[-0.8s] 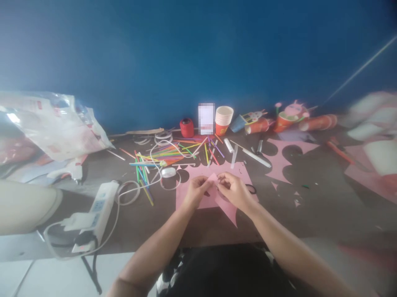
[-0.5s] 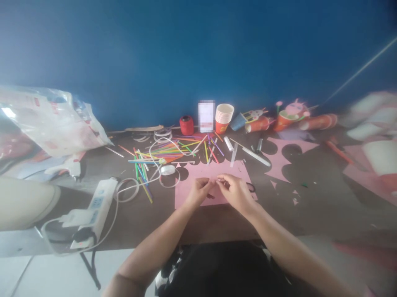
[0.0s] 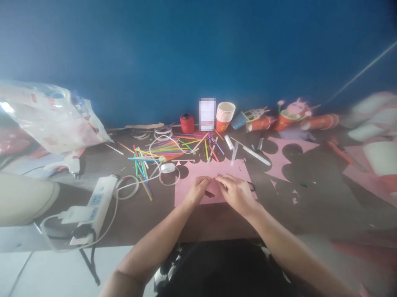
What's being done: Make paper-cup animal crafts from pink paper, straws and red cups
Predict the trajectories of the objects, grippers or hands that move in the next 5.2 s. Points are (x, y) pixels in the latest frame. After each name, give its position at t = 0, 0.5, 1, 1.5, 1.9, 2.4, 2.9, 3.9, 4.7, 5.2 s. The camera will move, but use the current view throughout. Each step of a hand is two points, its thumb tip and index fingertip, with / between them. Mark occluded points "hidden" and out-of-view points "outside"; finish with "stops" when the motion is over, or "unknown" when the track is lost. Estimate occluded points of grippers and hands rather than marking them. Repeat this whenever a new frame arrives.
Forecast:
pink paper cut piece: (216, 190) (217, 190) (225, 196) (225, 198) (220, 193) (222, 201) (234, 197) (240, 214) (246, 212) (234, 183)
translucent hot glue stick: (234, 153) (234, 153) (234, 153) (234, 153) (234, 153) (234, 153) (234, 153) (239, 151) (223, 178) (225, 178)
left hand: (212, 178)/(214, 185) (214, 178)/(215, 186) (216, 181)/(214, 192) (215, 183)/(215, 188) (218, 184)/(218, 188) (221, 196)/(223, 199) (225, 194)/(227, 195) (223, 198)/(226, 195) (224, 204)/(226, 207) (216, 184)/(217, 186)
right hand: (220, 182)/(214, 179) (221, 184)/(215, 180) (221, 183)/(220, 186) (220, 186)/(221, 189) (222, 191)/(222, 193) (227, 198)/(229, 202) (241, 168)/(234, 164) (237, 158)/(231, 155) (237, 178)/(234, 177) (253, 188)/(250, 186)

